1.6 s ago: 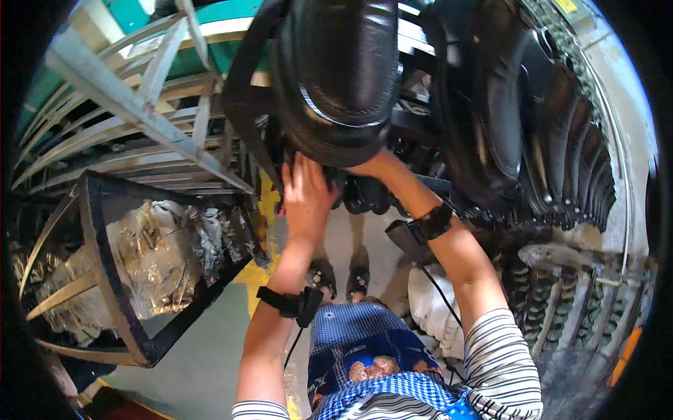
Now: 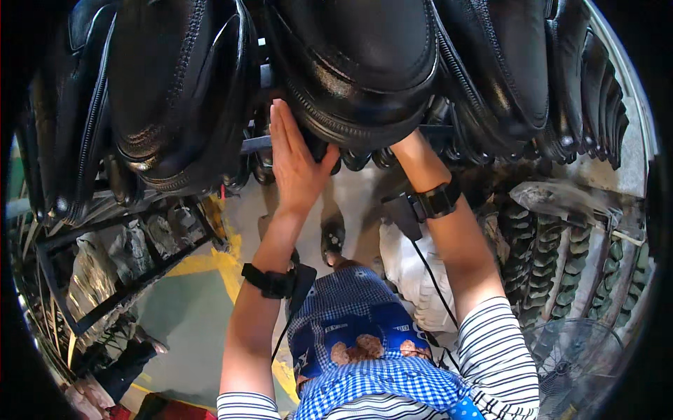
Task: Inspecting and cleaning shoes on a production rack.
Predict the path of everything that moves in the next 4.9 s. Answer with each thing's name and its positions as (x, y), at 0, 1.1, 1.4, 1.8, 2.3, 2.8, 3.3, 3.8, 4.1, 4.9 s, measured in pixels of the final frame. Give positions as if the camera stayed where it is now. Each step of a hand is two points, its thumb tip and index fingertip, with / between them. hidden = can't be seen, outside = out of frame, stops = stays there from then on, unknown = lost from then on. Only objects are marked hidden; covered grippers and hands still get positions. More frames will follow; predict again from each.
black leather shoe: hidden hidden hidden (126, 167) (132, 179) (129, 193) (115, 185) (115, 185) hidden hidden
left hand: (329, 145)/(284, 108) (348, 142)/(308, 108) (302, 150)/(271, 124) (129, 207)/(128, 210) (132, 192)/(147, 189) (140, 213)/(158, 209) (170, 247)/(181, 235) outside unknown
right hand: (328, 104)/(322, 86) (385, 81)/(388, 75) (385, 129)/(381, 149) (324, 240)/(327, 249) (251, 241)/(254, 246) (152, 186)/(167, 158) (226, 245)/(231, 242) unknown

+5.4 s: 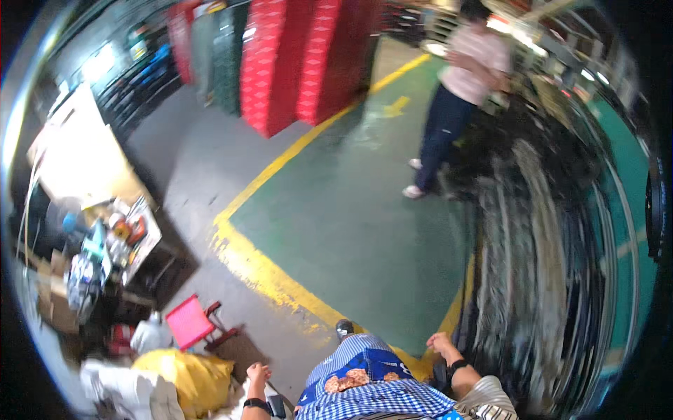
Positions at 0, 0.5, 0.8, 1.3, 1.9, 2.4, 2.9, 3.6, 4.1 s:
yellow-brown cleaning block: hidden hidden (136, 251) (136, 251) (136, 251) (135, 251) (127, 279) (216, 366) outside
left hand: (257, 358)/(261, 359) (274, 388)/(276, 386) (288, 397)/(291, 395) (208, 358)/(212, 357) (207, 307)/(212, 307) (209, 307)/(212, 307) (186, 302)/(188, 302) (227, 364)/(229, 363) (294, 406)/(296, 404)
right hand: (431, 342)/(426, 342) (365, 256)/(359, 257) (296, 261)/(291, 265) (195, 248)/(195, 251) (146, 253)/(143, 246) (140, 252)/(139, 245) (132, 275)/(132, 276) (213, 365)/(221, 368) outside

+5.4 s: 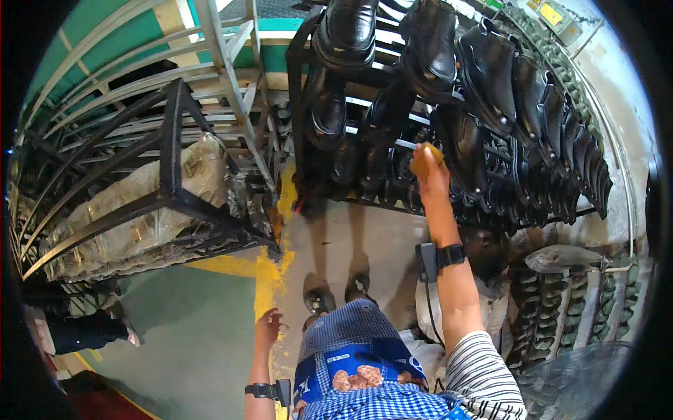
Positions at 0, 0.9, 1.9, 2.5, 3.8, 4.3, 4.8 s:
yellow-brown cleaning block: (426, 159) (402, 125) hidden hidden hidden hidden hidden
left hand: (278, 315)/(279, 310) (381, 141)/(352, 127) (395, 139)/(369, 118) (392, 140)/(361, 120) (392, 139)/(361, 118) (389, 139)/(361, 116) (386, 139)/(360, 115)
right hand: (426, 151)/(425, 146) (416, 128)/(415, 124) (378, 99)/(383, 101) (386, 111)/(390, 116) (352, 101)/(347, 92) (290, 91)/(281, 79) (386, 94)/(386, 90)

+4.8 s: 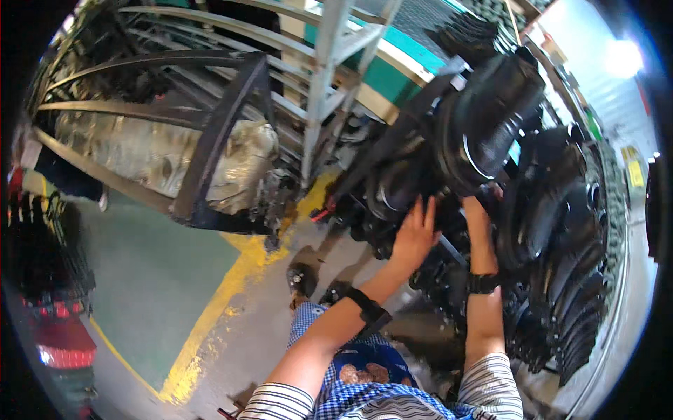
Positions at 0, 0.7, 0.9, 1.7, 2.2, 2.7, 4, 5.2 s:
yellow-brown cleaning block: hidden (380, 286) (384, 278) (389, 242) (385, 225) (380, 230) (389, 241) (377, 221)
left hand: (426, 228)/(417, 195) (318, 275)/(321, 271) (317, 273)/(319, 270) (343, 261)/(347, 260) (354, 233)/(362, 230) (359, 229)/(363, 227) (359, 228)/(363, 227) (359, 221)/(364, 221)
right hand: (452, 183)/(454, 178) (383, 282)/(378, 275) (385, 275)/(384, 270) (388, 241)/(394, 232) (381, 226)/(388, 216) (378, 231)/(383, 222) (388, 238)/(395, 230) (375, 222)/(374, 218)

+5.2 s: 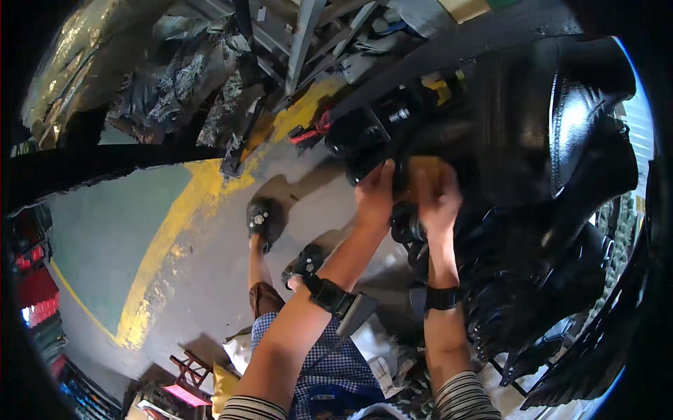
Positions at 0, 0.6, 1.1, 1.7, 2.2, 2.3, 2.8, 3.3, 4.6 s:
yellow-brown cleaning block: (425, 174) (363, 201) (352, 139) (353, 142) (354, 164) (357, 139) (347, 266) (382, 322) (407, 356)
left hand: (389, 162)/(394, 164) (324, 166)/(320, 160) (339, 147)/(332, 146) (338, 144)/(336, 141) (335, 144)/(332, 143) (337, 143)/(333, 142) (268, 237)/(274, 232) (219, 301)/(225, 300) unknown
right hand: (421, 174)/(421, 166) (359, 201)/(366, 194) (345, 144)/(352, 131) (346, 143)/(354, 133) (348, 155)/(351, 148) (350, 145)/(354, 139) (350, 260)/(350, 262) (380, 319)/(378, 311) (409, 356)/(405, 349)

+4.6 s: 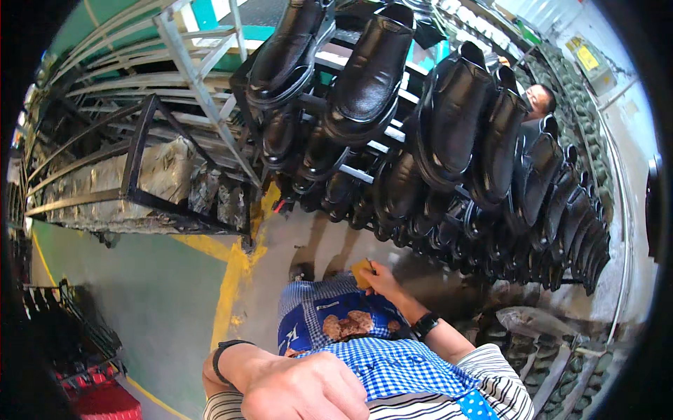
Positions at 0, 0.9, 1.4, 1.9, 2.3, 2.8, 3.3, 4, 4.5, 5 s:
yellow-brown cleaning block: (363, 273) (381, 289) (423, 257) (409, 231) (389, 224) (459, 236) (441, 274) (471, 302) (533, 254) (528, 237)
black leather shoe: (400, 187) (400, 187) (400, 187) (387, 185) (363, 178) stops
black leather shoe: (431, 208) (431, 208) (431, 208) (423, 196) (397, 180) (391, 181) stops
left hand: outside (253, 143)/(268, 142) (334, 185)/(338, 185) (369, 188)/(365, 188) (342, 175)/(343, 178) (281, 248)/(284, 250) (275, 262)/(275, 263) (288, 210)/(298, 209) (317, 106)/(331, 102) (332, 111)/(332, 96)
right hand: (360, 270)/(361, 271) (387, 287)/(384, 279) (440, 242)/(434, 238) (421, 205)/(426, 203) (401, 196)/(409, 194) (479, 222)/(466, 224) (457, 259)/(447, 260) (485, 294)/(483, 290) (546, 246)/(542, 239) (530, 236)/(537, 233)

